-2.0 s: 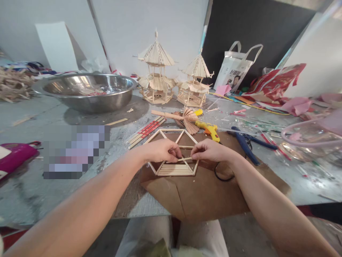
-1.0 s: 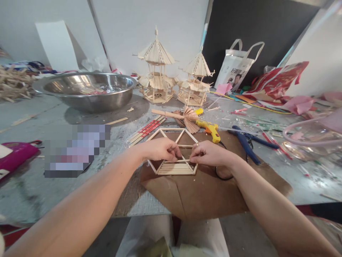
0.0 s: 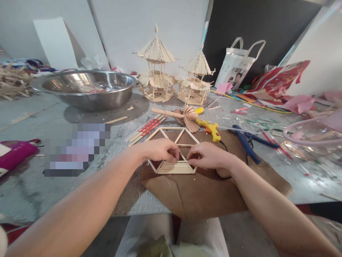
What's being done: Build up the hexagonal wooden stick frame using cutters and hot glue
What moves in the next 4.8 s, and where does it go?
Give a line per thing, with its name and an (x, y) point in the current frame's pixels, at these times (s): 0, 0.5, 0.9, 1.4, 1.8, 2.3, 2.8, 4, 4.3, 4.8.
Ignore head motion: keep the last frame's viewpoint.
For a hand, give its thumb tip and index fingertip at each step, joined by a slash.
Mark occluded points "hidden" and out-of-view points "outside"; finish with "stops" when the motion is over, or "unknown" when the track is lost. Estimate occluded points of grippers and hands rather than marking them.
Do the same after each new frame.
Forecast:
blue pipe cutter: (244, 136) (244, 136) (244, 136) (244, 136) (244, 136) (244, 136) (244, 136) (239, 133) (238, 131) (261, 127)
short wooden stick: (180, 161) (179, 161) (179, 161) (179, 161) (179, 161) (179, 161) (184, 146) (180, 139) (177, 136) (177, 133)
left hand: (176, 163)/(177, 162) (176, 163)/(177, 163) (176, 163)/(176, 163) (176, 163)/(176, 163) (175, 163)/(176, 163) (175, 161)/(177, 162) (185, 149)/(184, 152) (181, 140)/(179, 148) (178, 138)/(177, 145) (175, 135)/(175, 142)
right hand: (191, 162)/(188, 164) (190, 162)/(189, 165) (190, 162)/(189, 165) (190, 162)/(189, 165) (190, 162)/(189, 165) (189, 162)/(189, 164) (189, 151)/(189, 153) (236, 139)/(244, 139) (239, 137)/(242, 132) (270, 126)/(268, 129)

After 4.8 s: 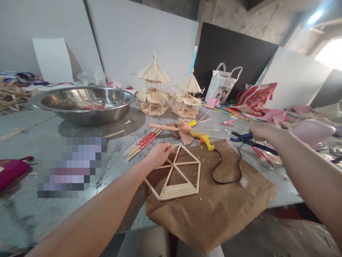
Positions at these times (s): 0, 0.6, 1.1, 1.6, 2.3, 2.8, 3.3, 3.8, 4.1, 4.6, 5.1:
blue pipe cutter: (246, 138) (221, 143) (215, 133) (243, 115) (258, 111) (208, 128) (210, 134) (215, 119) (206, 125) (216, 130) (198, 138)
short wooden stick: (174, 146) (173, 144) (165, 135) (174, 141) (196, 209) (194, 199) (194, 205) (195, 198) (174, 128) (192, 146) (179, 136)
hexagonal wooden stick frame: (174, 167) (174, 167) (166, 154) stops
yellow hot glue gun: (204, 138) (200, 134) (192, 126) stops
left hand: (173, 148)/(172, 154) (171, 145)/(169, 150) (163, 138)/(163, 142) (175, 145)/(176, 150) (188, 206)/(184, 216) (189, 196)/(183, 205) (187, 202)/(182, 210) (191, 193)/(184, 204) (172, 135)/(174, 142) (189, 149)/(189, 158) (177, 141)/(177, 147)
right hand: (254, 137)/(252, 140) (229, 145)/(221, 142) (221, 135)/(216, 131) (234, 126)/(236, 125) (251, 123)/(243, 124) (209, 132)/(206, 138) (210, 138)/(209, 141) (215, 124)/(210, 128) (204, 135)/(196, 134) (210, 143)/(202, 138) (198, 147)/(197, 135)

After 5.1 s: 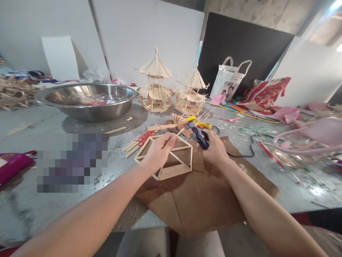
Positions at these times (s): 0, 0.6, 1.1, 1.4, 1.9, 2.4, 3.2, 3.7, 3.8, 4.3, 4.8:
blue pipe cutter: (200, 136) (194, 143) (190, 146) stops
short wooden stick: (179, 133) (183, 139) stops
left hand: (177, 139)/(177, 145) (180, 144)/(180, 149) (181, 146)/(181, 151) (181, 146)/(179, 153) (181, 146)/(182, 151) (181, 146)/(182, 152) (181, 146)/(185, 150) (183, 146)/(185, 152) (184, 147)/(184, 154) stops
right hand: (200, 146)/(199, 133) (195, 153)/(193, 139) (192, 156)/(191, 143) (193, 156)/(191, 144) (193, 156)/(190, 144) (193, 157)/(190, 144) (193, 157)/(191, 146) (193, 157)/(190, 144) (193, 157)/(190, 144) (194, 158)/(190, 147) (193, 156)/(190, 144)

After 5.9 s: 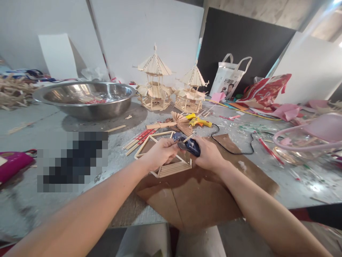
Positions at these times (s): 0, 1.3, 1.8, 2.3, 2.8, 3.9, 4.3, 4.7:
blue pipe cutter: (190, 145) (191, 147) (191, 148) (190, 145) (191, 150) (204, 130) (205, 139) (210, 139)
short wooden stick: (184, 141) (185, 143) (184, 144) (184, 140) (185, 148) (181, 135) (182, 141) (182, 145)
left hand: (185, 146)/(181, 154) (185, 148)/(182, 156) (184, 150)/(180, 157) (183, 145)/(182, 153) (183, 155)/(175, 161) (179, 140)/(178, 149) (180, 145)/(179, 151) (181, 148)/(179, 151)
right hand: (192, 155)/(189, 142) (192, 155)/(189, 143) (191, 157)/(190, 147) (193, 154)/(190, 141) (191, 158)/(188, 147) (201, 138)/(208, 127) (201, 142)/(211, 136) (188, 147)/(182, 140)

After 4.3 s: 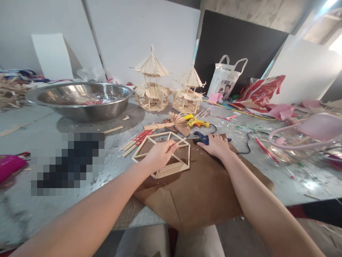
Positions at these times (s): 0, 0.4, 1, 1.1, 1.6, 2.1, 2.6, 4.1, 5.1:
short wooden stick: (180, 141) (180, 146) (180, 147) (179, 146) (178, 145) (178, 151) (178, 154) (176, 160) (176, 161)
left hand: (178, 146)/(176, 151) (179, 148)/(177, 152) (178, 152)/(174, 154) (177, 152)/(173, 154) (178, 146)/(177, 150) (178, 152)/(175, 154) (177, 155)/(173, 157) (174, 162)/(175, 164) (174, 164)/(174, 164)
right hand: (199, 142)/(208, 136) (185, 147)/(179, 141) (185, 150)/(185, 153) (185, 151)/(186, 153) (190, 140)/(189, 144) (199, 136)/(196, 135) (208, 134)/(204, 130) (184, 160)/(178, 162) (187, 157)/(180, 160)

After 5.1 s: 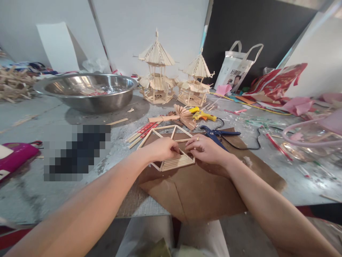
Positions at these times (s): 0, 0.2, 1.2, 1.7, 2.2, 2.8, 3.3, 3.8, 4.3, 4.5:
blue pipe cutter: (212, 135) (212, 135) (212, 126) (213, 112) (217, 115) (197, 133) (194, 136) stops
short wooden stick: (181, 153) (180, 153) (182, 138) hidden hidden (182, 131) (179, 134) stops
left hand: (178, 157)/(178, 157) (178, 157)/(178, 157) (182, 140)/(180, 145) (181, 131)/(181, 137) (193, 144)/(190, 152) (180, 133)/(179, 141) (181, 137)/(187, 135) (181, 137)/(184, 141) (181, 137)/(183, 143) (181, 137)/(180, 144)
right hand: (192, 150)/(185, 153) (192, 151)/(185, 153) (215, 134)/(219, 134) (209, 131)/(207, 130) (207, 140)/(197, 126) (198, 145)/(197, 128) (198, 147)/(195, 131) (198, 147)/(194, 131) (198, 148)/(194, 131) (198, 147)/(195, 134)

